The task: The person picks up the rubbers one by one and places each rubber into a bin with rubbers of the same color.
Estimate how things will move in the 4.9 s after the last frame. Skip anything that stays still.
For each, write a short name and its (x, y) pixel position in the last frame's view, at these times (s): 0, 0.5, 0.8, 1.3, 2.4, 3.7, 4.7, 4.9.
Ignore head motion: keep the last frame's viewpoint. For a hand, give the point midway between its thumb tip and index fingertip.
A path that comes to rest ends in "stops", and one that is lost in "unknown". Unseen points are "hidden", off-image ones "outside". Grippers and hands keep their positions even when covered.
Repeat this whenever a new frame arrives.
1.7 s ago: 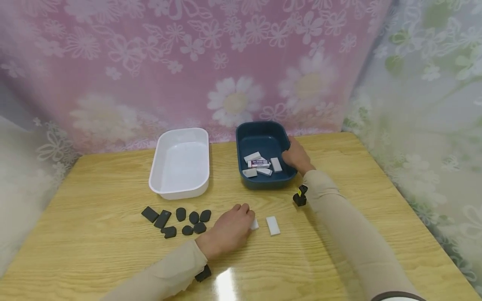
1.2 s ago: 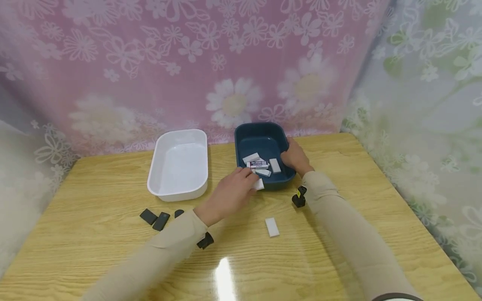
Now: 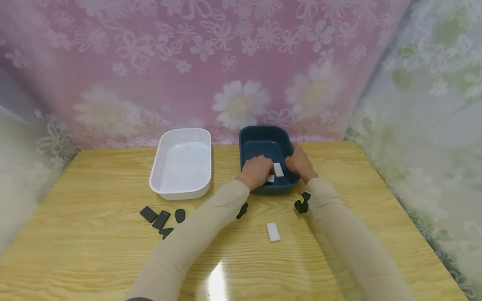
white rectangular rubber: (273, 232) (273, 232) (273, 232) (273, 232) hidden (267, 173) (265, 166) (265, 165)
left hand: (275, 174) (277, 175) (280, 175) (277, 218) (280, 229) (275, 175) (263, 166) (262, 167)

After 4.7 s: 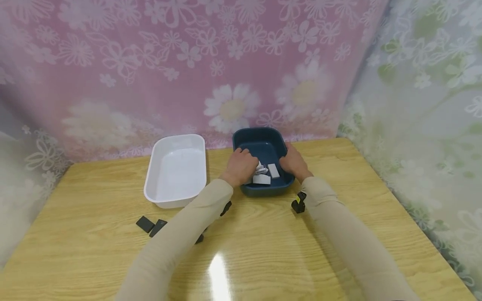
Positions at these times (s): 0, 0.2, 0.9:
left hand: (257, 168) (256, 168) (243, 150)

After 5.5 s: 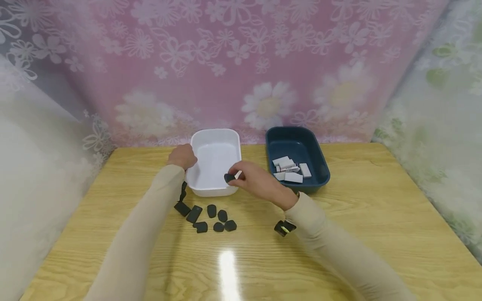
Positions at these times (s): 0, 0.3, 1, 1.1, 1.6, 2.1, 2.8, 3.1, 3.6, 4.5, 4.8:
black oval rubber: (230, 178) (222, 161) (215, 167) (215, 167) (215, 171) stops
black oval rubber: (230, 226) (230, 226) (230, 226) (230, 226) (230, 226) (230, 226) (230, 226) (230, 224) (231, 225) (224, 184) (211, 165)
right hand: (234, 182) (226, 163) (220, 168) (220, 169) (221, 173) (217, 162) (229, 207) (234, 226) (234, 228) (228, 187) (216, 167)

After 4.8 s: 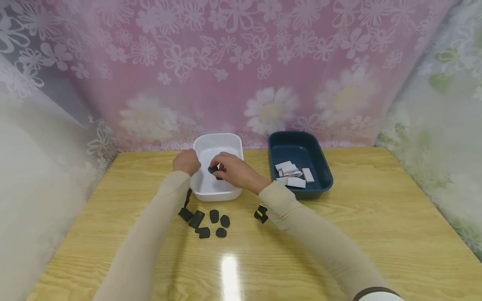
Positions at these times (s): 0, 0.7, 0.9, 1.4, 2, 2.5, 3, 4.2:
black oval rubber: (213, 170) (215, 173) (215, 174) (215, 174) (215, 176) (215, 182) stops
right hand: (218, 172) (220, 176) (220, 177) (219, 177) (222, 180) (221, 184) (219, 169) (228, 221)

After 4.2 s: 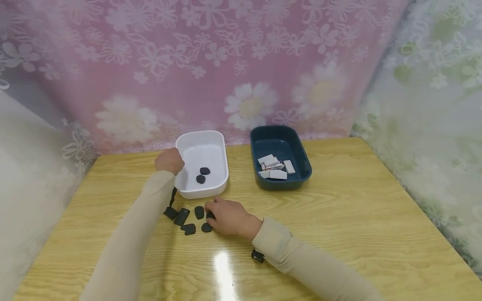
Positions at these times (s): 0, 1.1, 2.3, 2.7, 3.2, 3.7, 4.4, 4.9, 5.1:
black oval rubber: (210, 216) (214, 202) hidden hidden hidden hidden (214, 172) stops
right hand: (212, 216) (218, 202) (217, 168) (216, 171) (210, 171) (209, 176) (208, 207) (208, 221) (209, 223)

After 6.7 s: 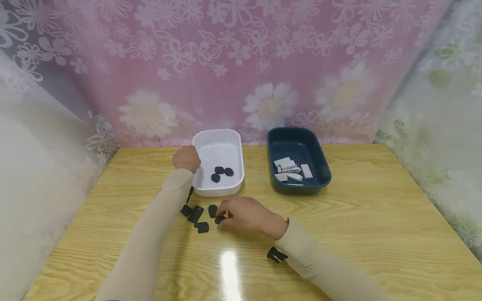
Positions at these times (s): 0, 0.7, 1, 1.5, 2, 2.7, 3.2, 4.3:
black oval rubber: (220, 220) (220, 166) (222, 171) (223, 178) (223, 179) hidden hidden hidden
right hand: (223, 219) (225, 168) (227, 173) (230, 178) (230, 178) (228, 181) (228, 181) (222, 173)

